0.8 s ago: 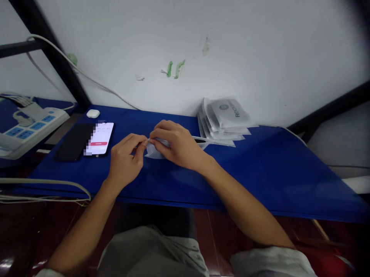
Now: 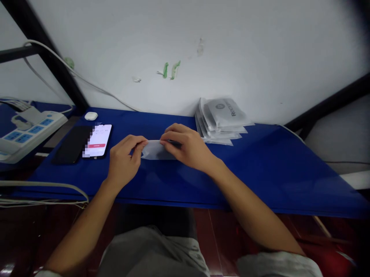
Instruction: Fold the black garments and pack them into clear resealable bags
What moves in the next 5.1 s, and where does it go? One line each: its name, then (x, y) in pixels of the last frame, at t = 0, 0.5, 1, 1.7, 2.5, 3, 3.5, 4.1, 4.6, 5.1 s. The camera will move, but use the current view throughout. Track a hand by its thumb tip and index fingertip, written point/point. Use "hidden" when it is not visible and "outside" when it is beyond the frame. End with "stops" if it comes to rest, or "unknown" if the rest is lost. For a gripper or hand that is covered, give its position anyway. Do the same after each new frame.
frosted Rockbros resealable bag: (162, 151) (164, 150) (164, 147) (167, 175) (169, 161) (169, 161) (169, 161) (170, 164) (170, 165) (190, 156)
left hand: (144, 141)/(148, 144) (142, 141)/(145, 143) (136, 138)/(141, 140) (162, 170)/(157, 152) (163, 155)/(153, 140) (150, 150)/(140, 140) (149, 144)/(145, 140) (148, 142)/(144, 145) (146, 144)/(146, 147) (163, 127)/(165, 129)
right hand: (163, 142)/(160, 143) (176, 141)/(171, 144) (192, 139)/(187, 141) (172, 172)/(170, 154) (173, 159)/(175, 145) (184, 159)/(186, 158) (190, 173)/(194, 175) (196, 173)/(196, 179) (199, 174)/(195, 179) (222, 170)/(218, 178)

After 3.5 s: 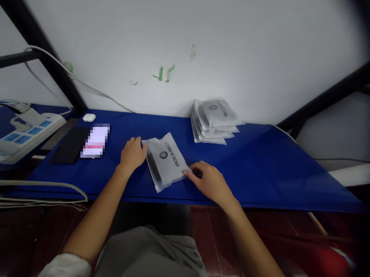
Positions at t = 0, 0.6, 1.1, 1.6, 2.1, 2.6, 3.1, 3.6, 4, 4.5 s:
frosted Rockbros resealable bag: (165, 160) (166, 163) (166, 164) (184, 154) (222, 112) (229, 105) (228, 105) (227, 109) (228, 106) (228, 105)
left hand: (146, 143)/(142, 140) (145, 142)/(141, 145) (143, 144)/(143, 146) (159, 127)/(160, 129) (196, 84)/(196, 87) (210, 81)/(211, 83) (211, 82)/(211, 84) (208, 91)/(209, 88) (204, 93)/(203, 91) (185, 136)/(184, 133)
right hand: (185, 170)/(189, 173) (191, 171)/(192, 177) (193, 171)/(190, 176) (215, 167)/(211, 175) (257, 128)/(250, 134) (259, 114)/(253, 121) (257, 114)/(250, 120) (255, 115)/(250, 122) (259, 112)/(256, 113) (210, 138)/(207, 128)

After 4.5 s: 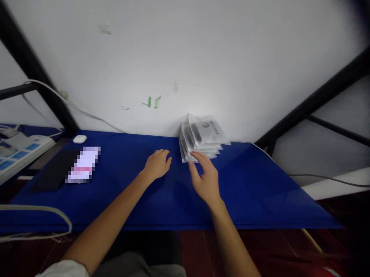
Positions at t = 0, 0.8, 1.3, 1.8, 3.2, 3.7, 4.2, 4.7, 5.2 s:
frosted Rockbros resealable bag: (208, 130) (208, 130) (208, 130) (208, 130) (209, 131) (210, 131) (196, 132) (146, 165) (142, 169)
left hand: (171, 157)/(171, 154) (151, 178)/(151, 167) (151, 180)/(151, 169) (150, 181)/(151, 169) (195, 133)/(193, 136) (195, 130)/(195, 136) (177, 131)/(179, 134) (133, 167)/(134, 170) (142, 187)/(144, 178)
right hand: (191, 162)/(188, 152) (162, 185)/(162, 172) unknown

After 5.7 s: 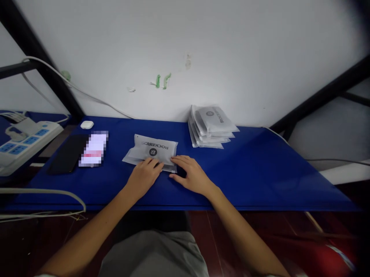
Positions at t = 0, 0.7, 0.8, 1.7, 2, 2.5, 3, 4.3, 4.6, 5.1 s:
frosted Rockbros resealable bag: (153, 153) (152, 151) (151, 151) (153, 152) (154, 152) (156, 151) (160, 154) (161, 157) (161, 157) (160, 161)
left hand: (160, 169)/(163, 165) (163, 167)/(166, 163) (168, 168)/(170, 163) (164, 167)/(163, 169) (164, 167)/(164, 169) (146, 165)/(147, 165) (142, 172)/(141, 173) (139, 144)/(138, 141) (140, 143)/(142, 141) (139, 145)/(143, 142)
right hand: (171, 175)/(168, 160) (176, 166)/(172, 167) (177, 166)/(171, 167) (176, 165)/(172, 166) (179, 165)/(173, 167) (183, 162)/(178, 165) (189, 159)/(184, 160) (177, 148)/(177, 140) (176, 146)/(177, 141) (182, 149)/(178, 146)

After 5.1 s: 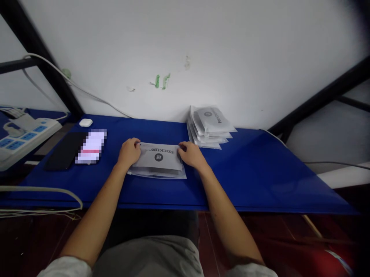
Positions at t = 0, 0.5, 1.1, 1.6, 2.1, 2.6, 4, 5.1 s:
frosted Rockbros resealable bag: (158, 160) (158, 161) (160, 156) (164, 145) (135, 109) (134, 132) (123, 134) (123, 135)
black garment: hidden hidden hidden (163, 169) (163, 169) (161, 158) (159, 157) (163, 155)
left hand: (137, 144)/(141, 141) (137, 143)/(139, 144) (134, 132)/(136, 133) (130, 119)/(133, 119) (109, 121)/(103, 114) (145, 144)/(143, 141) (140, 145)/(139, 141) (160, 150)/(164, 151)
right hand: (179, 148)/(176, 146) (181, 146)/(179, 149) (191, 140)/(189, 144) (207, 128)/(205, 131) (194, 140)/(191, 139) (171, 157)/(168, 153) (170, 159)/(167, 154) (167, 160)/(167, 142)

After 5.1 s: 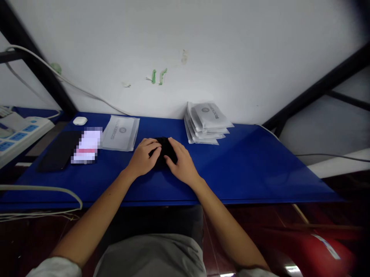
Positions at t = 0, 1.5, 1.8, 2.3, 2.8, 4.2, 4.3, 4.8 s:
black garment: (162, 152) (164, 159) (152, 160) (149, 158) (155, 168) (160, 168) stops
left hand: (159, 147)/(163, 148) (146, 148)/(149, 149) (129, 133)/(128, 126) (142, 170)/(135, 154) (147, 160)/(150, 158) (131, 175)/(137, 170) (132, 172)/(137, 169) (136, 162)/(136, 153)
right hand: (166, 157)/(165, 139) (187, 146)/(185, 153) (192, 137)/(190, 142) (163, 176)/(161, 169) (176, 180)/(172, 184) (180, 182)/(179, 170) (179, 181)/(178, 170) (181, 156)/(173, 146)

